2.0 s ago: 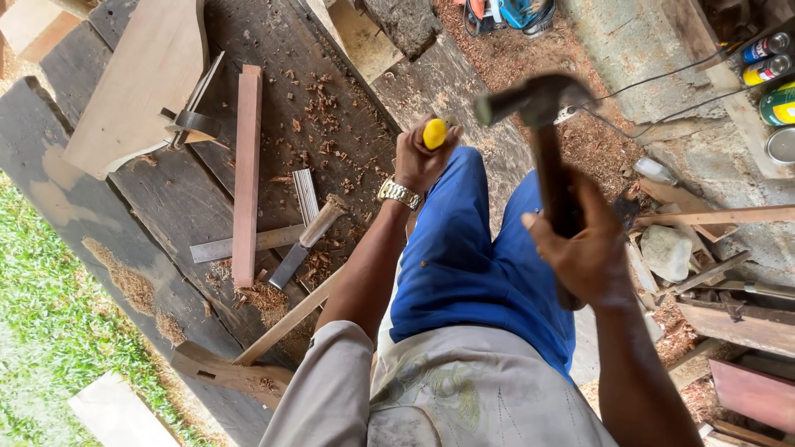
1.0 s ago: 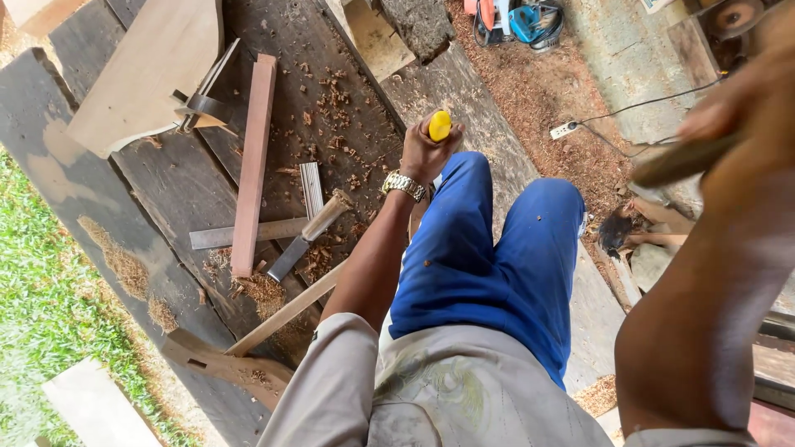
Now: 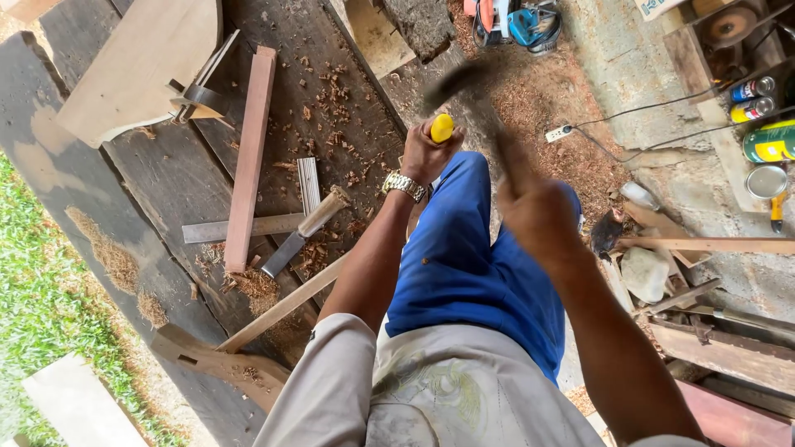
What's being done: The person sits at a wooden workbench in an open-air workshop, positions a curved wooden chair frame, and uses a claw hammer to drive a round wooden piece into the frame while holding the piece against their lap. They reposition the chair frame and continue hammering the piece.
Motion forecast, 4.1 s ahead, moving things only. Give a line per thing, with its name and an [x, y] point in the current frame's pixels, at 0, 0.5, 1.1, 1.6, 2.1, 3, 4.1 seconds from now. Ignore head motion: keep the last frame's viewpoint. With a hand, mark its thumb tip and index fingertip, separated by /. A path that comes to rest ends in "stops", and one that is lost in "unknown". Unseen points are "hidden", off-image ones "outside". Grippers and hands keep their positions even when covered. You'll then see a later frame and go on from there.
claw hammer: [494, 130] [540, 174] [559, 192] [546, 200] [537, 182] [478, 140] [556, 127]
yellow-handled chisel: [441, 129] [441, 228] [425, 135] [411, 134] [438, 139] [430, 134] [423, 139]
left hand: [463, 134]/[451, 139] [466, 217]/[451, 221] [460, 134]/[442, 143] [444, 129]/[429, 142] [463, 140]/[456, 137] [452, 142]/[446, 142] [451, 135]/[439, 147]
right hand: [525, 178]/[548, 125] [516, 220]/[547, 183] [531, 235]/[565, 211] [522, 238]/[553, 210] [515, 231]/[548, 196] [504, 200]/[514, 134] [528, 181]/[587, 143]

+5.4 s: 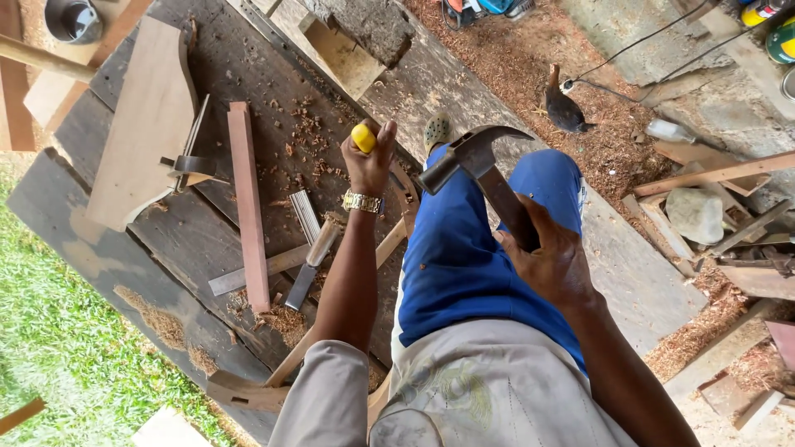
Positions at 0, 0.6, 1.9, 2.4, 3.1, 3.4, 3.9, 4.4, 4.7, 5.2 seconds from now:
claw hammer: [494, 189] [496, 193] [575, 140] [692, 99] [469, 115] [612, 121] [479, 197] [518, 188] [521, 190] [517, 196]
yellow-handled chisel: [364, 139] [366, 142] [411, 147] [406, 147] [406, 147] [408, 153] [416, 229] [357, 133] [375, 142] [378, 144]
left hand: [392, 122]/[389, 137] [393, 124]/[389, 141] [431, 136]/[423, 144] [429, 139]/[422, 143] [429, 144]/[420, 146] [430, 144]/[423, 149] [435, 210]/[423, 219] [373, 118]/[378, 132] [403, 129]/[397, 144] [405, 131]/[398, 147]
right hand: [496, 235]/[517, 192] [496, 238]/[516, 196] [509, 198]/[513, 167] [569, 160]/[592, 109] [486, 189]/[497, 134] [524, 150]/[548, 132] [481, 243]/[495, 196] [502, 240]/[525, 217] [506, 241]/[531, 231] [502, 247]/[525, 234]

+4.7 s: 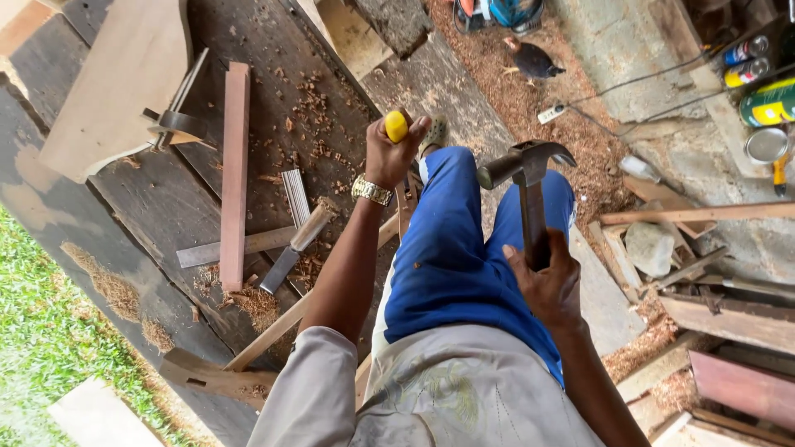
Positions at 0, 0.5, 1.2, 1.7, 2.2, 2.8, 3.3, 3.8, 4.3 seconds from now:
claw hammer: [532, 202] [528, 207] [519, 195] [664, 184] [565, 105] [460, 161] [456, 175] [523, 192] [525, 195]
yellow-handled chisel: [395, 127] [396, 130] [419, 140] [421, 145] [420, 144] [419, 146] [418, 155] [444, 220] [383, 138]
left hand: [427, 119]/[416, 134] [427, 122]/[415, 137] [448, 137]/[433, 143] [445, 142]/[431, 149] [442, 143]/[434, 140] [441, 152]/[433, 148] [442, 150]/[438, 143] [464, 218]/[447, 217] [415, 124]/[402, 143]
right hand: [508, 249]/[534, 243] [504, 254]/[529, 245] [501, 245]/[527, 231] [629, 151]/[635, 147] [533, 187]/[560, 180] [482, 213]/[500, 196] [479, 213]/[490, 198] [500, 240]/[522, 233] [500, 241]/[521, 234]

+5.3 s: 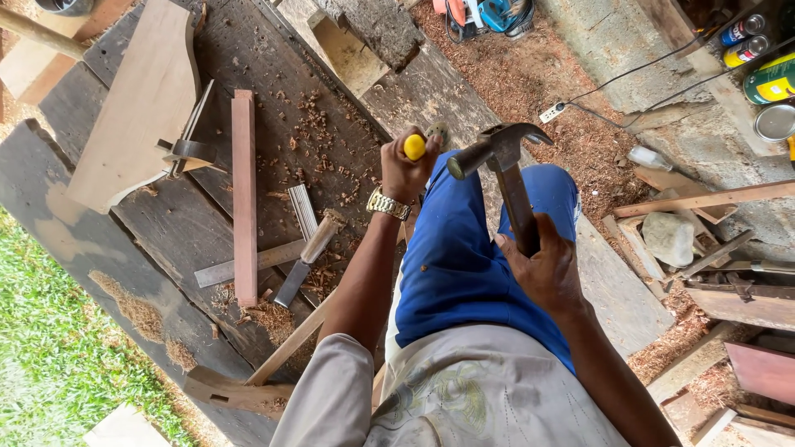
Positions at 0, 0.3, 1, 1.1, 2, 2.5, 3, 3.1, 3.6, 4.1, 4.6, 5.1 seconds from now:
claw hammer: [513, 189] [515, 173] [451, 165] [450, 168] [480, 133] [454, 182] [458, 183] [467, 180] [511, 187] [514, 196] [515, 209] [466, 215]
yellow-handled chisel: [412, 148] [409, 147] [415, 153] [412, 155] [413, 154] [415, 165] [413, 167] [415, 177] [369, 142] [381, 164] [408, 172] [421, 174]
left hand: [436, 134]/[424, 151] [435, 135]/[422, 149] [436, 145]/[429, 146] [434, 148]/[429, 144] [434, 151]/[426, 151] [436, 159]/[433, 157] [432, 165]/[428, 164] [435, 176]/[426, 175] [398, 131]/[396, 149] [413, 149]/[398, 169] [436, 164]/[423, 176] [453, 189]/[440, 186]
right hand: [499, 238]/[522, 231] [499, 224]/[525, 214] [478, 208]/[489, 188] [476, 210]/[488, 186] [496, 191]/[511, 173] [479, 220]/[488, 201] [472, 226]/[487, 208] [477, 229]/[493, 212] [496, 238]/[517, 227] [498, 243]/[519, 233] [498, 250]/[526, 248] [493, 248]/[501, 243]

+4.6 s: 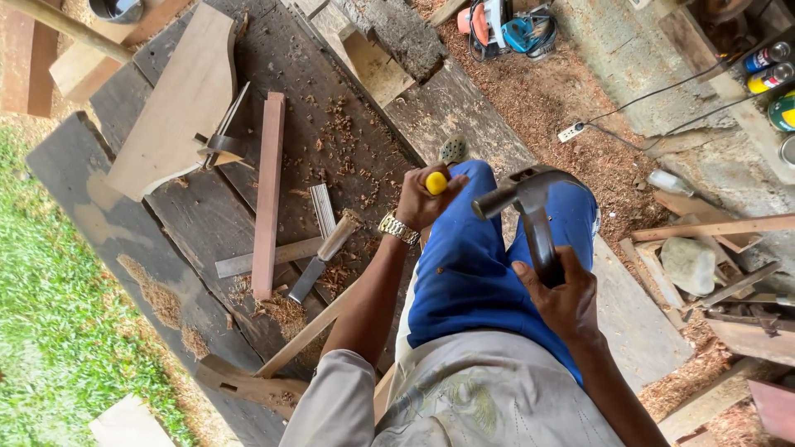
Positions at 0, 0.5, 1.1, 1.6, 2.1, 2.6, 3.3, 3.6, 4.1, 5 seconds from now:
claw hammer: [537, 227] [488, 230] [733, 278] [760, 258] [514, 215] [504, 216] [572, 313] [533, 317] [502, 302] [538, 351]
yellow-handled chisel: [435, 184] [447, 187] [461, 190] [462, 190] [458, 192] [469, 202] [462, 264] [453, 274] [440, 241] [457, 269]
left hand: [463, 178]/[448, 189] [477, 203]/[464, 199] [483, 197]/[468, 193] [484, 200]/[472, 195] [482, 203]/[474, 192] [483, 209]/[477, 201] [479, 264]/[475, 252] [463, 287]/[479, 278] [462, 289]/[480, 275] [468, 270]/[481, 255]
right hand: [518, 265]/[545, 266] [512, 263]/[520, 260] [569, 245]/[572, 256] [666, 256]/[664, 253] [517, 256]/[533, 243] [510, 256]/[520, 240] [549, 310]/[562, 303] [527, 316]/[537, 316] [520, 301]/[537, 303] [515, 303]/[532, 302]

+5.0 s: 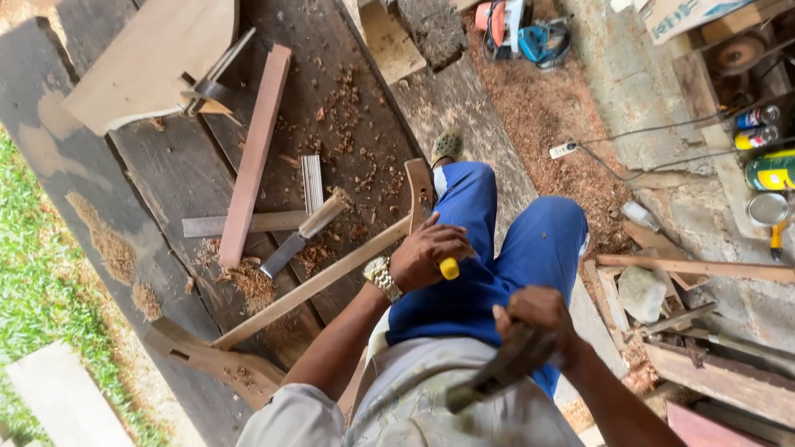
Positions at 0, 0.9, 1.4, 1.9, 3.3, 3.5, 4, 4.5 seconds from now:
claw hammer: [515, 356] [548, 269] [557, 260] [549, 262] [465, 209] [482, 213] [487, 220] [500, 223]
yellow-handled chisel: [446, 263] [395, 138] [421, 163] [411, 167] hidden hidden [428, 181] [409, 107]
left hand: [456, 266]/[473, 253] [430, 125]/[426, 109] [455, 156]/[438, 170] [445, 156]/[429, 170] [463, 183]/[454, 181] [465, 184]/[452, 185] [464, 195]/[453, 191] [441, 104]/[432, 117]
right hand: [500, 306]/[516, 308] [529, 290]/[543, 289] [526, 287]/[543, 290] [519, 290]/[536, 292] [491, 249]/[503, 228] [501, 252]/[515, 229] [496, 248]/[511, 227] [497, 256]/[514, 239]

